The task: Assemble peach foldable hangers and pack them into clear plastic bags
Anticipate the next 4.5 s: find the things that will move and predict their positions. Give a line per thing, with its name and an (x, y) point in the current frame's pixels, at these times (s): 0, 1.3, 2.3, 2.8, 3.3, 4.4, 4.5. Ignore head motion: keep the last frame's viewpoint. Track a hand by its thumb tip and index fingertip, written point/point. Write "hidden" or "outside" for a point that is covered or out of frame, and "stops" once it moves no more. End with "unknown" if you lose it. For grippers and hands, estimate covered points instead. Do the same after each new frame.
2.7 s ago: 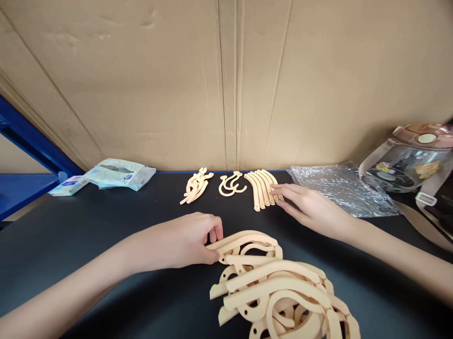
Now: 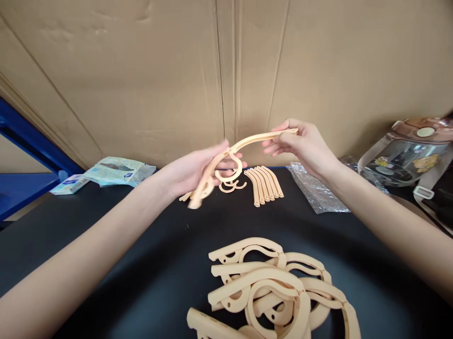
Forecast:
peach foldable hanger: (230, 155) (225, 184) (239, 147) (237, 145) (258, 145) (251, 155) (247, 146)
peach hanger arm piece: hidden (284, 175) (253, 165) hidden hidden hidden hidden
left hand: (229, 142)/(240, 161) (247, 173)/(245, 174) (233, 146)/(241, 151) (253, 144)/(262, 156) (235, 142)/(237, 163) (235, 151)/(236, 165) (236, 145)/(242, 168)
right hand: (274, 138)/(274, 135) (281, 164)/(281, 164) (260, 149)/(263, 162) (245, 161)/(247, 152) (261, 145)/(255, 145) (285, 127)/(282, 127) (287, 126)/(288, 124)

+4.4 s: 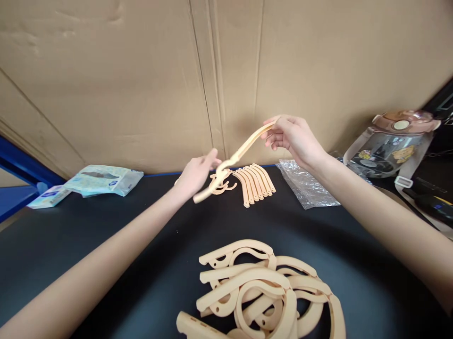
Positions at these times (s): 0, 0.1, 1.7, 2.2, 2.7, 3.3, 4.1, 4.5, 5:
peach foldable hanger: (237, 156) (233, 148) (268, 152) (246, 175) (249, 180) hidden hidden hidden hidden
peach foldable hanger: (262, 285) (262, 285) (262, 285) (262, 285) (268, 277) (275, 266) (271, 180) (303, 165) (225, 144)
peach hanger end piece: hidden hidden (196, 178) (189, 189) (189, 189) hidden hidden hidden hidden
peach hanger end piece: hidden hidden hidden hidden hidden hidden (227, 180) (187, 179) hidden
left hand: (221, 154)/(223, 167) (221, 147)/(229, 170) (208, 163)/(199, 175) (241, 257)/(244, 232) unknown
right hand: (269, 127)/(265, 127) (271, 127)/(271, 124) (259, 137)/(256, 143) (250, 186)/(249, 192) (255, 190)/(246, 195) (247, 247)/(270, 259) (241, 139)/(249, 159) (263, 127)/(262, 133) (267, 130)/(271, 130)

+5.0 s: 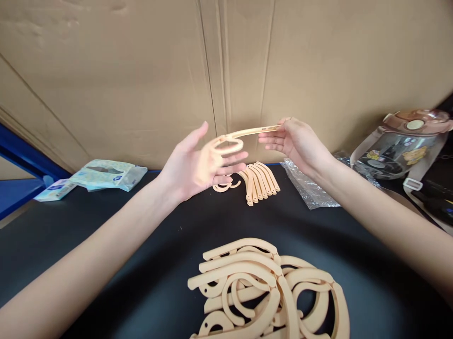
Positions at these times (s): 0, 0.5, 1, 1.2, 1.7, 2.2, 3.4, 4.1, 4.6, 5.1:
peach foldable hanger: (230, 141) (233, 178) (229, 179) (228, 178) (219, 187) (222, 197) (238, 200) (240, 198) (241, 196) (238, 163)
peach hanger arm piece: hidden hidden hidden hidden (276, 157) (264, 162) (270, 177) (269, 180) hidden hidden
left hand: (214, 126)/(242, 148) (241, 167)/(244, 178) (245, 168)/(246, 184) (246, 166)/(245, 176) (240, 177)/(238, 186) (248, 192)/(244, 191) (255, 207)/(246, 193) (250, 199)/(249, 187) (253, 199)/(249, 185) (235, 181)/(246, 161)
right hand: (274, 127)/(279, 127) (245, 160)/(244, 159) (244, 167)/(237, 163) (247, 169)/(237, 164) (260, 142)/(253, 150) (268, 161)/(262, 161) (262, 165)/(259, 160) (270, 196)/(262, 187) (262, 191)/(253, 185) (238, 166)/(241, 173)

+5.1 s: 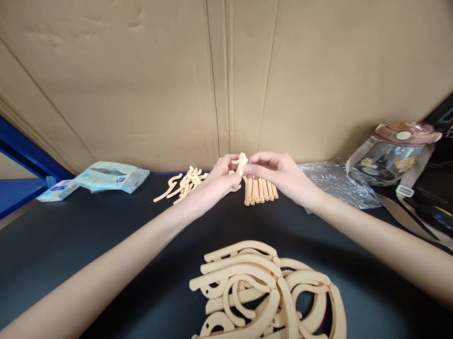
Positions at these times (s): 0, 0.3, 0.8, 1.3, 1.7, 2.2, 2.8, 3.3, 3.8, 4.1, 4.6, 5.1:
peach foldable hanger: (241, 168) (250, 170) (258, 153) (256, 164) (306, 183) (248, 157) (244, 174) (245, 180) (286, 169) (271, 170) (268, 181) hidden
peach hanger hook: hidden hidden hidden (246, 179) (226, 166) (215, 190) (215, 190) (215, 190) (215, 190) (215, 190) hidden hidden
peach hanger end piece: hidden hidden hidden hidden hidden hidden hidden (236, 203) (196, 193) (181, 189) (181, 189) hidden
left hand: (237, 184)/(248, 165) (241, 154)/(247, 166) (237, 156)/(239, 171) (246, 160)/(244, 181) (229, 166)/(231, 176) (231, 156)/(238, 169) (247, 169)/(250, 184) (247, 171)/(249, 186) unknown
right hand: (242, 170)/(244, 177) (252, 162)/(247, 168) (255, 154)/(254, 153) (266, 160)/(257, 163) (280, 134)/(276, 144) (273, 148)/(276, 144) (251, 175)/(254, 176) (257, 179)/(250, 177) (275, 147)/(272, 149) (273, 168)/(270, 169) (268, 193)/(259, 193) (245, 250)/(252, 246)

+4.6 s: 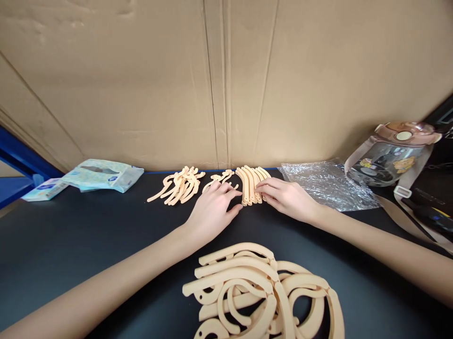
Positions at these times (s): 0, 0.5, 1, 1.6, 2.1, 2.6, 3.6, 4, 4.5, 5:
peach foldable hanger: (260, 267) (260, 268) (263, 266) (256, 235) (278, 206) (307, 197) (250, 165) (215, 155) (203, 171) (201, 205)
peach hanger end piece: hidden hidden hidden hidden (216, 204) (226, 204) hidden hidden hidden hidden
left hand: (240, 205)/(242, 196) (235, 189)/(236, 191) (241, 193)/(242, 199) (220, 151)/(241, 190) (235, 169)/(238, 190) (235, 173)/(237, 194) (220, 168)/(234, 176) (218, 162)/(227, 159) (228, 168)/(225, 174) (245, 196)/(238, 205)
right hand: (266, 193)/(257, 193) (241, 253)/(249, 249) (244, 263)/(250, 253) (233, 217)/(249, 227) (253, 175)/(257, 173) (256, 154)/(255, 167) (287, 130)/(294, 130) (254, 167)/(252, 161) (249, 169)/(244, 164) (245, 183)/(242, 188)

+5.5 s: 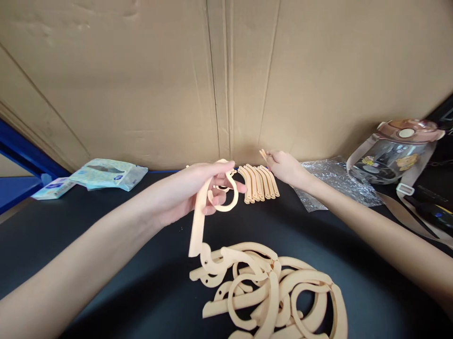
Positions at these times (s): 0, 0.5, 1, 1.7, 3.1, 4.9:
peach foldable hanger: (202, 207) (212, 202) (223, 184) (267, 169) (247, 163) (266, 171)
peach hanger arm piece: (267, 159) (263, 172) hidden hidden hidden hidden
left hand: (239, 167)/(236, 183) (224, 141)/(229, 160) (203, 131)/(220, 145) (234, 163)/(234, 166) (240, 160)/(246, 181) unknown
right hand: (266, 157)/(261, 163) (258, 167)/(259, 164) (231, 188)/(234, 206) (257, 155)/(259, 150) (275, 141)/(280, 137) (274, 181)/(271, 185)

